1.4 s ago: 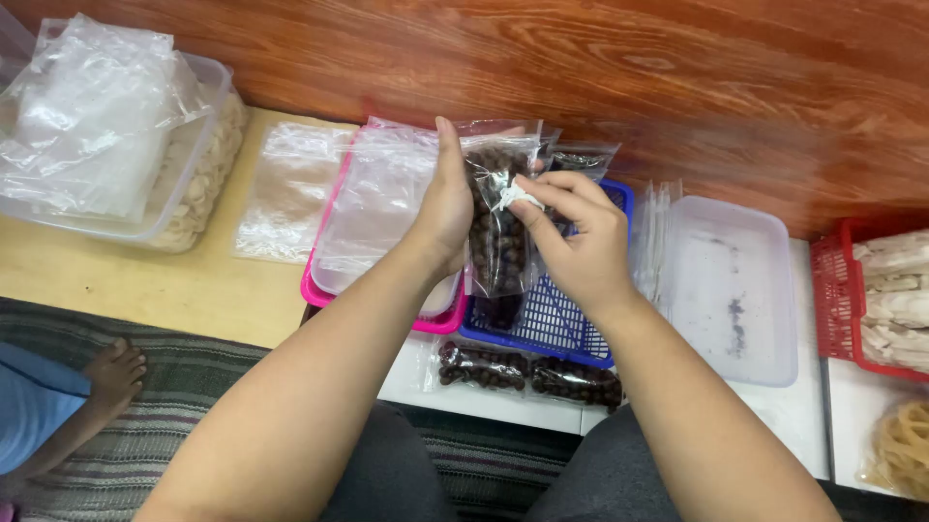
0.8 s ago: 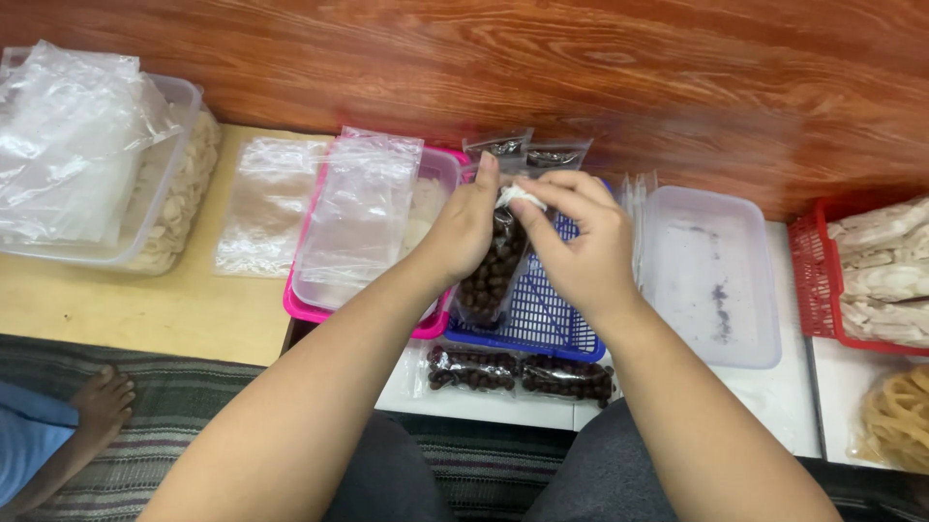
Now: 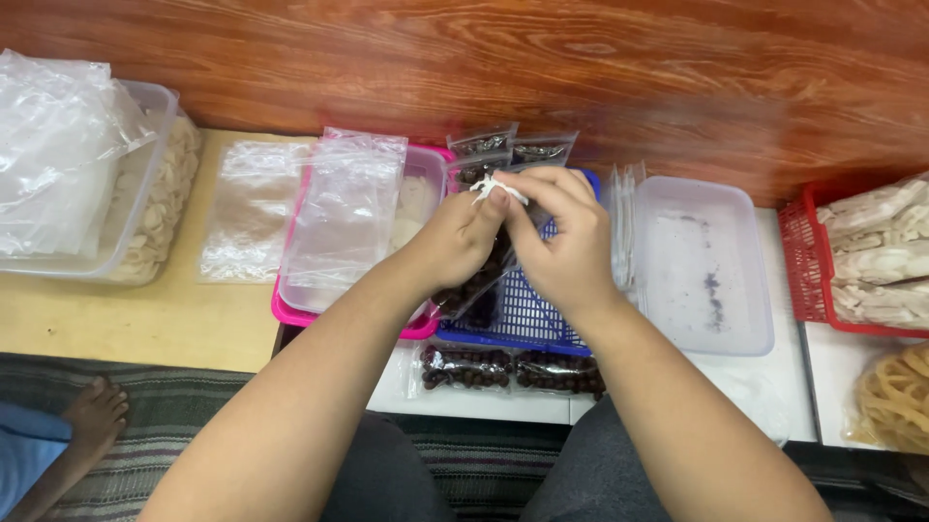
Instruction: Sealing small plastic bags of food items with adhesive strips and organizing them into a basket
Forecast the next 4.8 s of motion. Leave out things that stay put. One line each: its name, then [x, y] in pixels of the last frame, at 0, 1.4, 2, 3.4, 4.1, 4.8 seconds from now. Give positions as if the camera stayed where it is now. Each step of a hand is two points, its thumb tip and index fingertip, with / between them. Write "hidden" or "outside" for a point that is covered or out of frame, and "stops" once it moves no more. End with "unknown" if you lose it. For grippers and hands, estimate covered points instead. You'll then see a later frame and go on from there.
clear zip bag of brown balls: [479, 276] [477, 248] [464, 271] [463, 276] [463, 267] [466, 256]
crumpled white tissue: [496, 188] [532, 185] [525, 218] [536, 219] [528, 196] [526, 187]
left hand: [501, 183]/[505, 236] [494, 156]/[507, 211] [513, 176]/[517, 262] [499, 175]/[504, 244] [514, 157]/[531, 235] [492, 137]/[509, 190]
right hand: [500, 193]/[496, 175] [533, 188]/[527, 173] [522, 220]/[511, 211] [519, 222]/[515, 198] [520, 206]/[526, 177] [515, 198]/[518, 171]

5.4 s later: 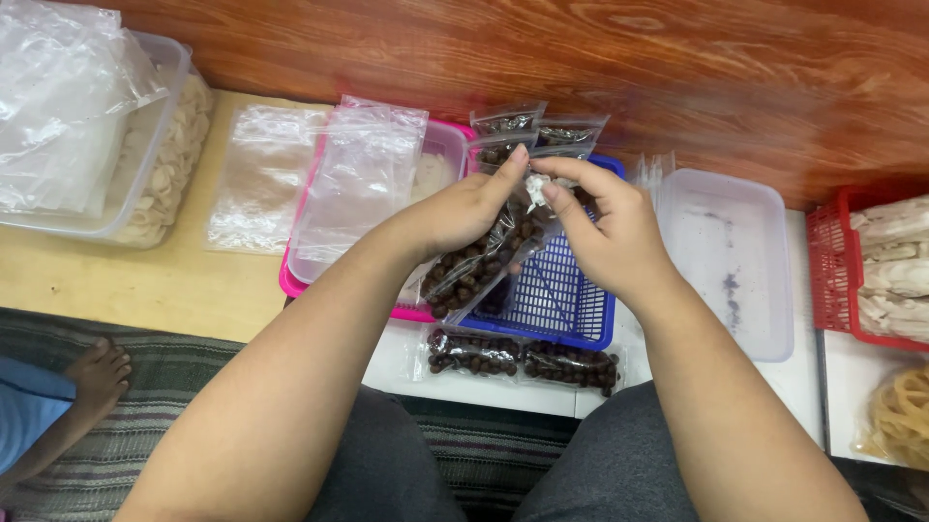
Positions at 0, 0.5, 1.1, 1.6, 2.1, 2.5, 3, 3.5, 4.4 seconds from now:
clear zip bag of brown balls: [488, 252] [487, 260] [493, 262] [497, 268] [495, 263] [489, 257] [496, 268] [496, 242] [504, 237]
crumpled white tissue: [537, 190] [553, 188] [562, 185] [564, 188] [567, 196] [576, 210] [564, 200] [525, 175] [502, 209]
left hand: [542, 135]/[543, 207] [539, 158]/[538, 237] [541, 158]/[556, 195] [547, 165]/[554, 222] [543, 164]/[550, 226] [545, 155]/[552, 221] [548, 171]/[550, 235] [509, 110]/[516, 155] [459, 120]/[507, 107]
right hand: [547, 182]/[536, 161] [546, 194]/[540, 174] [549, 180]/[545, 169] [549, 177]/[548, 173] [557, 189]/[556, 184] [564, 208]/[563, 199] [552, 203]/[549, 191] [533, 198]/[527, 174] [489, 232]/[487, 225]

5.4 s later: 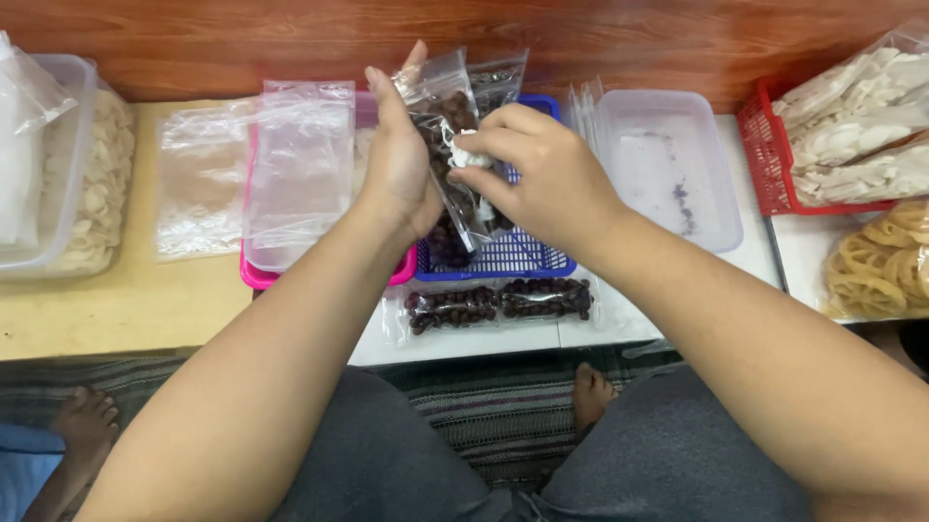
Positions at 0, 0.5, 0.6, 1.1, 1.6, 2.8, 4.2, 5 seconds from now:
clear zip bag of brown balls: [453, 157] [487, 151] [470, 136] [505, 187] [524, 223] [531, 205] [524, 204] [572, 176]
crumpled white tissue: [467, 151] [518, 138] [519, 159] [518, 116] [540, 123] [578, 118] [609, 170] [630, 166]
left hand: [365, 70]/[425, 39] [394, 68]/[463, 35] [374, 61]/[440, 24] [453, 69]/[521, 79] [523, 99]/[568, 169] [554, 122]/[548, 173] [565, 104]/[548, 136] [620, 208]/[575, 74]
right hand: [454, 172]/[456, 144] [517, 153]/[515, 130] [516, 177]/[511, 151] [521, 127]/[514, 110] [540, 141]/[532, 126] [579, 121]/[563, 114] [585, 181]/[580, 174] [611, 173]/[602, 166]

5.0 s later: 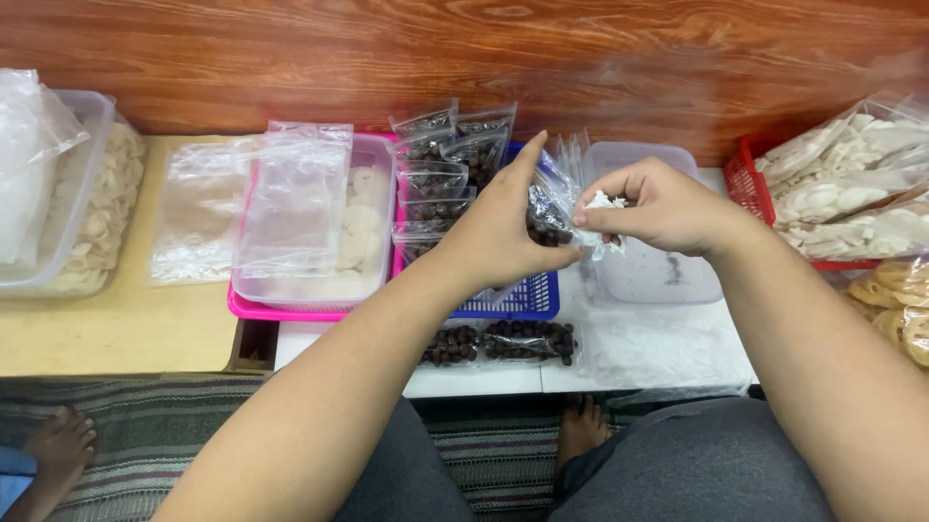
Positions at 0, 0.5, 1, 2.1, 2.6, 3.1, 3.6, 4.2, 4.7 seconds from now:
clear zip bag of brown balls: [540, 225] [529, 247] [510, 231] [528, 237] [519, 236] [523, 237] [523, 234] [514, 230] [511, 235]
crumpled white tissue: [599, 218] [570, 168] [523, 165] [557, 171] [518, 179] [528, 181] [530, 174] [528, 187] [511, 211]
left hand: [584, 258]/[545, 132] [556, 212]/[539, 154] [486, 129]/[533, 144] [503, 128]/[557, 153] [472, 129]/[541, 152] [499, 128]/[566, 159] [496, 131]/[560, 157] [484, 129]/[539, 153] [495, 125]/[534, 138]
right hand: [581, 223]/[573, 216] [564, 174]/[568, 139] [532, 192]/[515, 165] [561, 151]/[561, 129] [534, 189]/[509, 165] [533, 189]/[535, 183] [536, 175]/[527, 179] [535, 195]/[523, 186] [524, 218]/[510, 215]

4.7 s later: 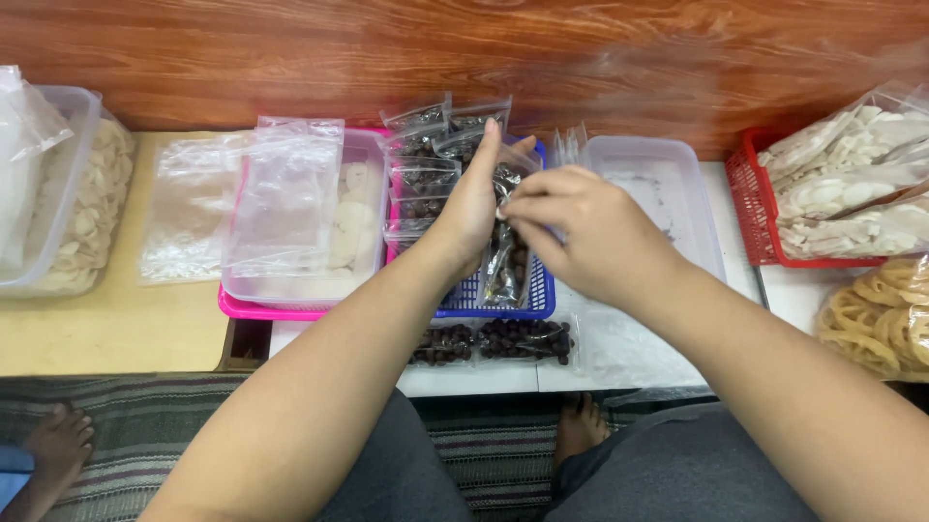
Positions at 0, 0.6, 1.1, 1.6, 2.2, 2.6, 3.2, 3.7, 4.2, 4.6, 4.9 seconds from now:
clear zip bag of brown balls: [505, 235] [489, 196] [471, 183] [476, 188] [520, 217] [521, 242] [512, 254] [526, 219] [529, 140] [498, 174] [479, 190]
crumpled white tissue: [502, 212] [471, 279] [480, 252] [488, 226] [543, 155] [554, 166] [533, 178] [614, 160] [613, 119] [549, 142] [524, 158]
left hand: [487, 121]/[529, 134] [456, 105]/[509, 114] [407, 92]/[486, 91] [420, 92]/[494, 77] [516, 117]/[555, 105] [568, 235]/[575, 178] [556, 224]/[559, 204] [568, 195]/[565, 141] [535, 143]/[503, 101] [441, 151]/[429, 125] [439, 172]/[429, 148]
right hand: [516, 219]/[502, 216] [482, 278]/[470, 281] [492, 258]/[476, 254] [500, 239]/[484, 225] [553, 163]/[541, 152] [555, 169]/[553, 151] [530, 186]/[527, 168] [615, 157]/[592, 128] [567, 108]/[568, 111] [521, 140]/[526, 147] [497, 157]/[500, 163]

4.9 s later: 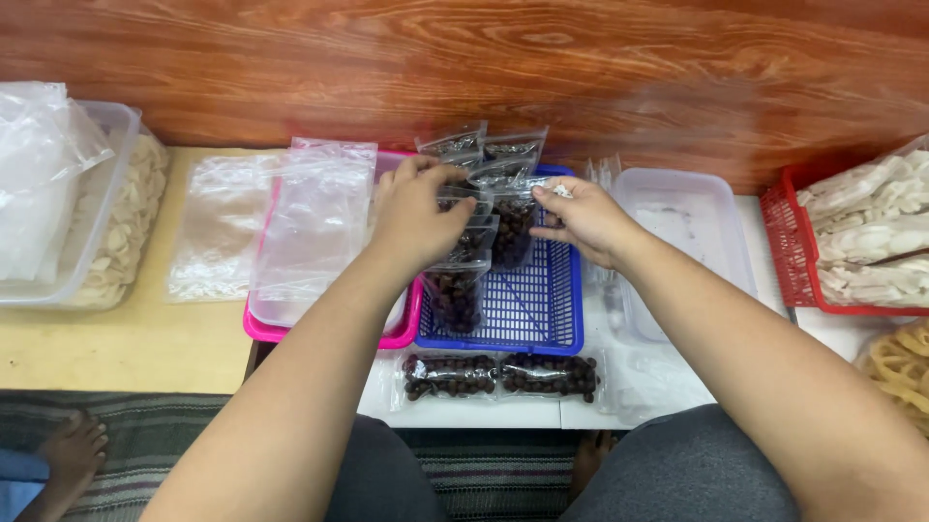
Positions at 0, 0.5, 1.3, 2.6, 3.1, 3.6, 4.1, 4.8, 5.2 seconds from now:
crumpled white tissue: [559, 190] [559, 192] hidden hidden hidden [577, 188] [572, 196] [538, 219] [508, 245]
clear zip bag of brown balls: [550, 376] [550, 376] [550, 376] [620, 410] [586, 324] [517, 243] [530, 247] [514, 289] [506, 283]
left hand: [474, 203]/[464, 177] [477, 205]/[465, 175] [463, 303]/[473, 302] [576, 407]/[569, 349] [565, 368]/[577, 292] [524, 307]/[481, 239] [545, 328]/[505, 235] [529, 229]/[521, 202] [486, 212]/[509, 191]
right hand: [531, 188]/[534, 194] [532, 191]/[538, 186] [613, 332]/[604, 333] [667, 444]/[675, 392] [621, 371]/[616, 309] [567, 195]/[552, 160] [546, 211]/[550, 176] [533, 225]/[524, 210] [517, 250]/[504, 233]

